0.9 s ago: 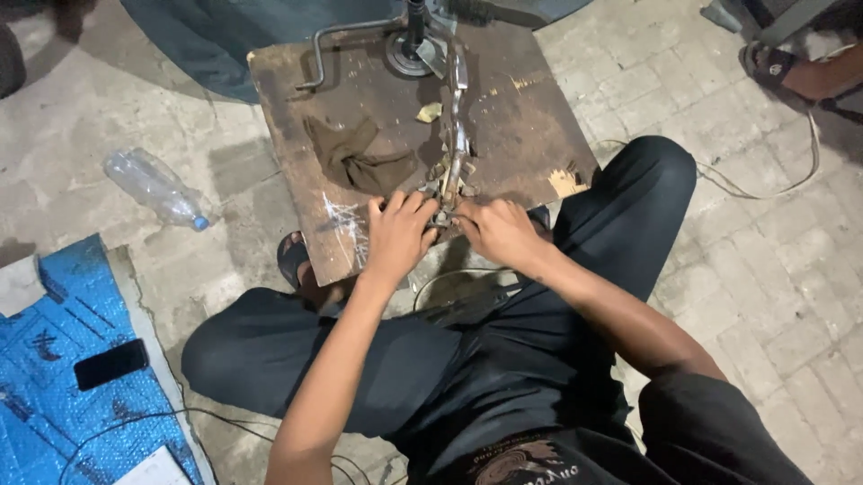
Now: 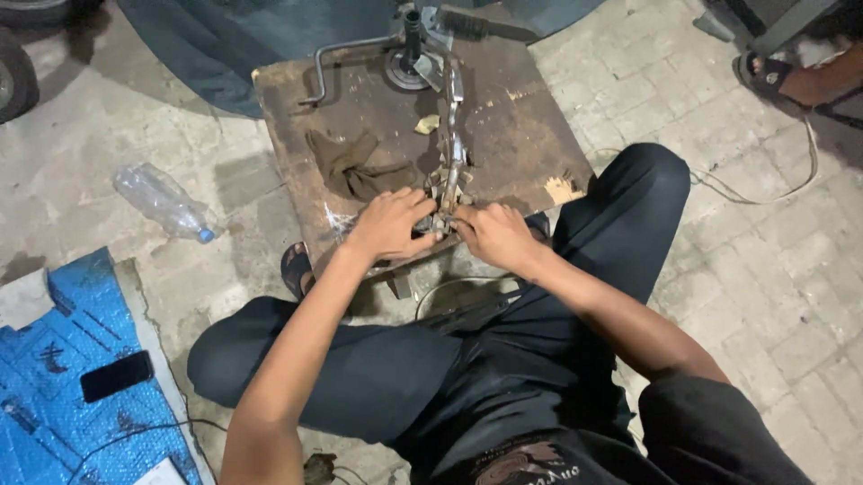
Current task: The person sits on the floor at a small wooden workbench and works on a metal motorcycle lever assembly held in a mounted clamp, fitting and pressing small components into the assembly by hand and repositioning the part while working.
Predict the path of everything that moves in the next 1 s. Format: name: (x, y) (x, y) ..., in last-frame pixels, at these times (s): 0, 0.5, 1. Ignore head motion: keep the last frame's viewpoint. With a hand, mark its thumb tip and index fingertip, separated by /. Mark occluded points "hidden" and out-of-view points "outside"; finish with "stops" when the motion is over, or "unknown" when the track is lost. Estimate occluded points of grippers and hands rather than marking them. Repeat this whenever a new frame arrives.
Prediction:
left hand: (435, 232)/(428, 208) (432, 204)/(421, 210) (421, 189)/(413, 209)

